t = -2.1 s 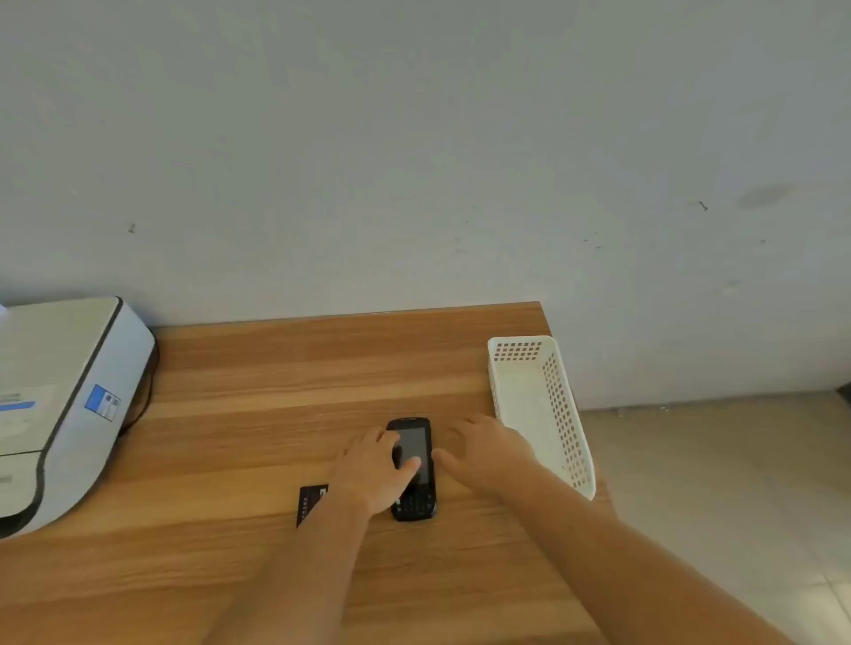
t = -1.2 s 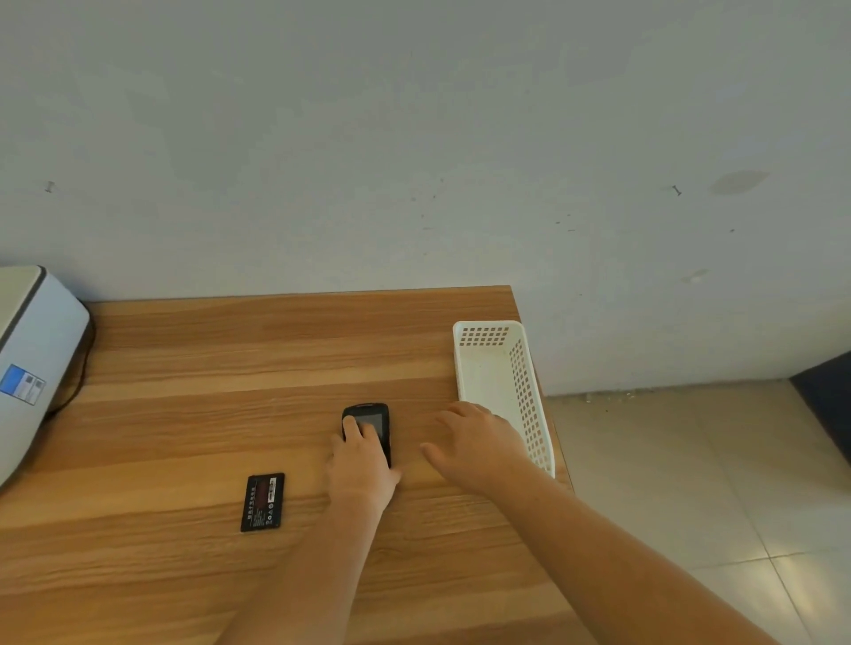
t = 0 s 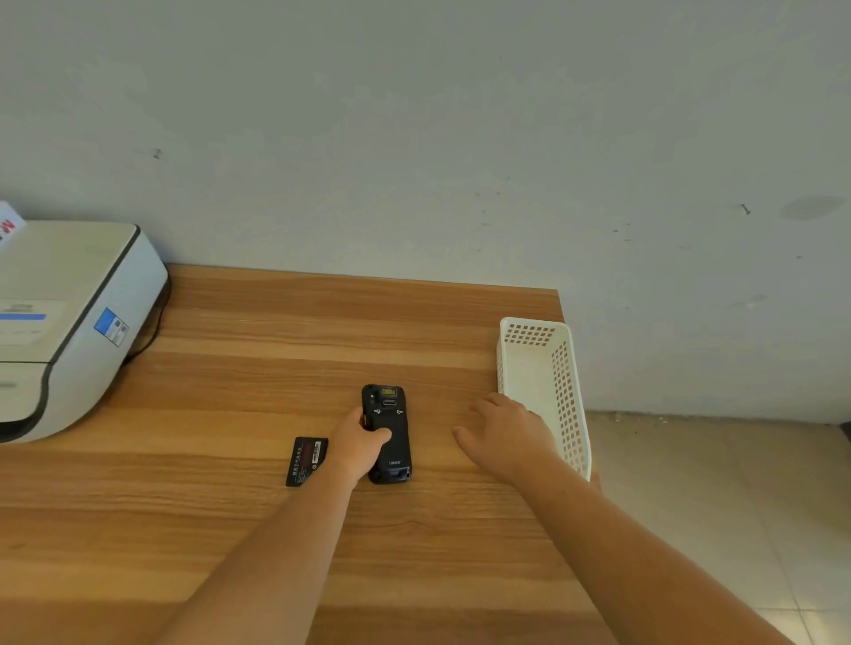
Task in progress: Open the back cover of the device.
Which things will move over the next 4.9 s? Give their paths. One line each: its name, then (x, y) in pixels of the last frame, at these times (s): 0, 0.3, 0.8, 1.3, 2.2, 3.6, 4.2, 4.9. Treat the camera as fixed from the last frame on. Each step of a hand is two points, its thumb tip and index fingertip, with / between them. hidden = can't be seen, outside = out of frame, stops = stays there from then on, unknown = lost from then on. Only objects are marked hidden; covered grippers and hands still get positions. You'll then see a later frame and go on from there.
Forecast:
left hand: (388, 432)/(384, 416) (401, 442)/(384, 413) (399, 438)/(387, 418) (378, 423)/(363, 399) (386, 403)/(390, 397) (387, 406)/(385, 407) (387, 401)/(385, 402) (386, 406)/(389, 408)
right hand: (458, 421)/(473, 401) (460, 422)/(477, 407) (454, 422)/(466, 405) (417, 427)/(428, 416) (419, 405)/(420, 406) stops

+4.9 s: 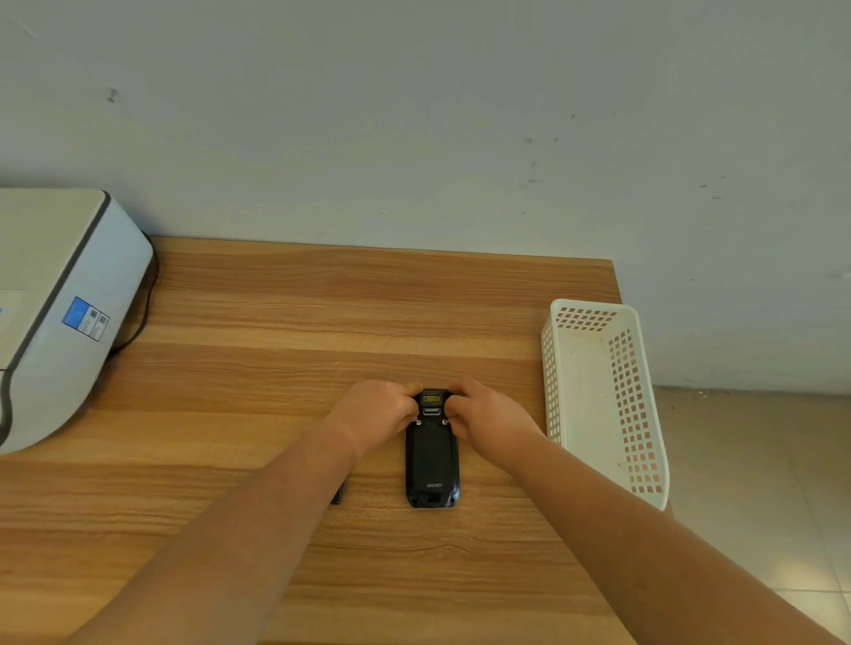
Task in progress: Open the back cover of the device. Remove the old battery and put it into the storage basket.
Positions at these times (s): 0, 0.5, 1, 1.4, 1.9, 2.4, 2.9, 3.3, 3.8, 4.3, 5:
left hand: (414, 411)/(417, 411) (416, 407)/(413, 407) (417, 406)/(423, 399) (418, 403)/(419, 401) (417, 404)/(417, 404) (417, 404)/(421, 400) (416, 408)/(421, 397) (430, 492)/(396, 458) (435, 502)/(404, 460) (412, 497)/(396, 460) (357, 488)/(354, 464)
right hand: (448, 413)/(446, 406) (447, 415)/(447, 407) (451, 413)/(448, 409) (448, 411)/(447, 402) (447, 406)/(449, 401) (449, 409)/(447, 404) (454, 404)/(450, 400) (437, 429)/(436, 409) (427, 428)/(435, 413) (419, 434)/(438, 405) (403, 460)/(444, 421)

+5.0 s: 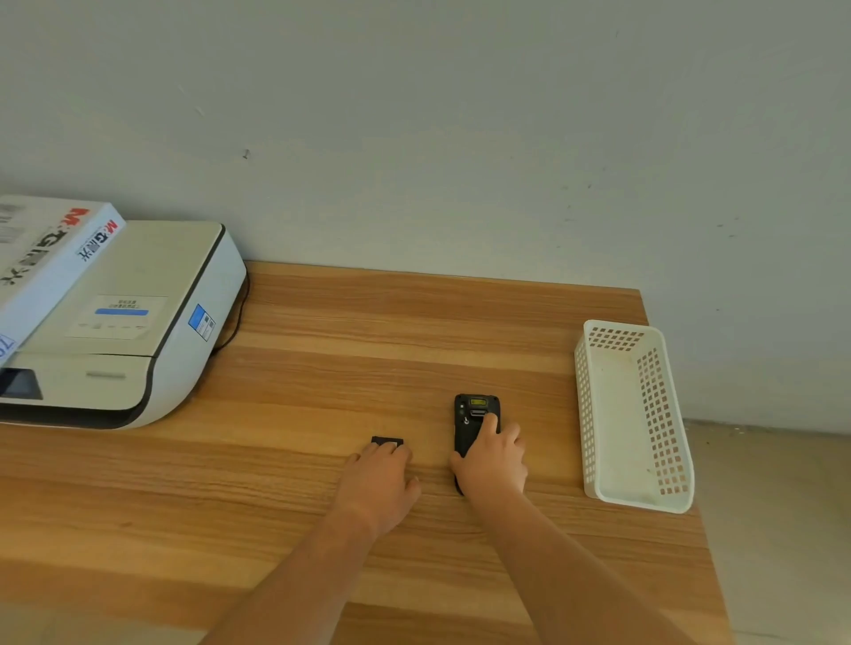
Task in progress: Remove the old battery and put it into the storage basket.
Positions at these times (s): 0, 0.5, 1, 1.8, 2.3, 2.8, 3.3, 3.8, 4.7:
black back cover: (473, 451) (475, 452) (475, 452) (476, 449) (497, 437) (536, 455) (536, 468) (542, 466) (542, 466)
left hand: (417, 469)/(412, 452) (418, 469)/(415, 450) (420, 473)/(416, 455) (430, 462)/(422, 446) (441, 439)/(428, 423) (452, 445)/(438, 433) (455, 445)/(442, 433) (446, 445)/(434, 432) (445, 452)/(434, 439)
right hand: (453, 453)/(489, 421) (454, 453)/(494, 419) (454, 450)/(491, 420) (457, 446)/(489, 415) (479, 427)/(508, 402) (519, 448)/(542, 425) (512, 437)/(537, 416) (474, 463)/(472, 428) (477, 469)/(478, 444)

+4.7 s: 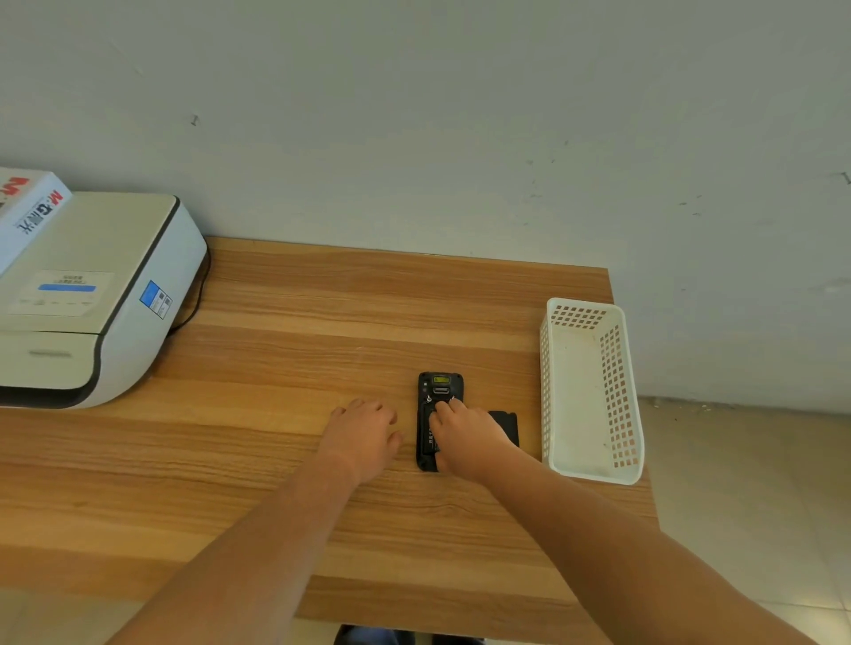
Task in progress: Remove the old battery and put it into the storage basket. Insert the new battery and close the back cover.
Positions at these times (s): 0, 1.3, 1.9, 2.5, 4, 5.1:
black labeled battery: (437, 430) (438, 419) (510, 390) (590, 377) (570, 418) (570, 418)
left hand: (403, 428)/(394, 416) (378, 427)/(371, 419) (406, 407)/(396, 398) (417, 403)/(404, 398) (416, 399)/(402, 389) (337, 415)/(331, 407)
right hand: (437, 445)/(439, 421) (417, 433)/(447, 400) (490, 395)/(517, 369) (570, 385)/(598, 355) (568, 364)/(588, 368) (436, 400)/(451, 381)

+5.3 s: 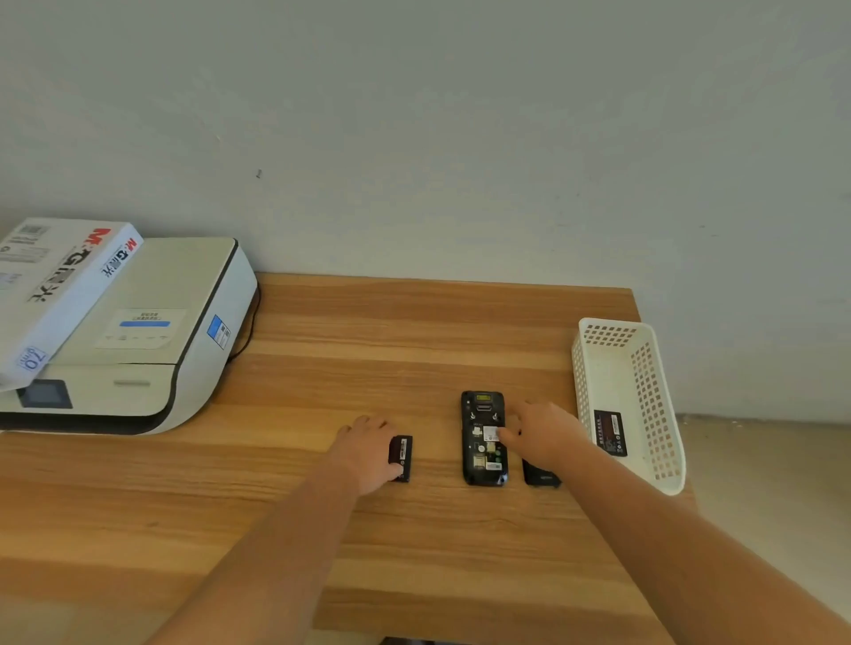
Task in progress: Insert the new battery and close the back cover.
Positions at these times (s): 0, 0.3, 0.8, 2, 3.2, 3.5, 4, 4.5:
black labeled battery: (395, 457) (396, 458) (402, 442) (486, 450) (486, 444) stops
left hand: (400, 462)/(397, 427) (391, 482)/(403, 432) (407, 463)/(403, 415) (493, 467)/(490, 426) (479, 453)/(472, 411) (481, 452)/(455, 422) (481, 454)/(464, 425) (478, 453)/(476, 414)
right hand: (498, 424)/(507, 412) (514, 424)/(524, 410) (516, 426)/(522, 414) (532, 429)/(530, 418) (507, 448)/(507, 420) (497, 456)/(503, 413) (494, 455)/(507, 412) (499, 455)/(495, 416)

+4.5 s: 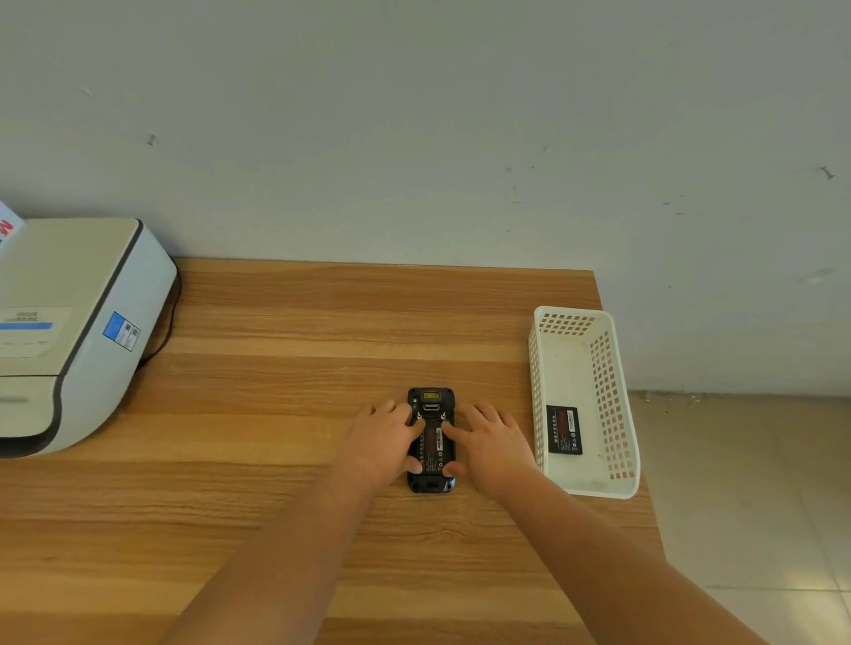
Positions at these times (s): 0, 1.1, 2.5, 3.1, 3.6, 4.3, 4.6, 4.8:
black back cover: hidden (494, 462) (446, 409) (430, 441) (430, 444) (431, 449) stops
left hand: (422, 459)/(422, 415) (420, 452)/(411, 435) (393, 442)/(387, 425) (387, 444)/(379, 436) (389, 444)/(380, 437) (396, 441)/(387, 431) (403, 445)/(393, 433) (406, 432)/(393, 413)
right hand: (444, 461)/(443, 416) (492, 485)/(488, 423) (447, 396)/(431, 378) (429, 423)/(416, 402) (428, 427)/(417, 405) (427, 427)/(421, 404) (425, 434)/(421, 407) (438, 408)/(450, 391)

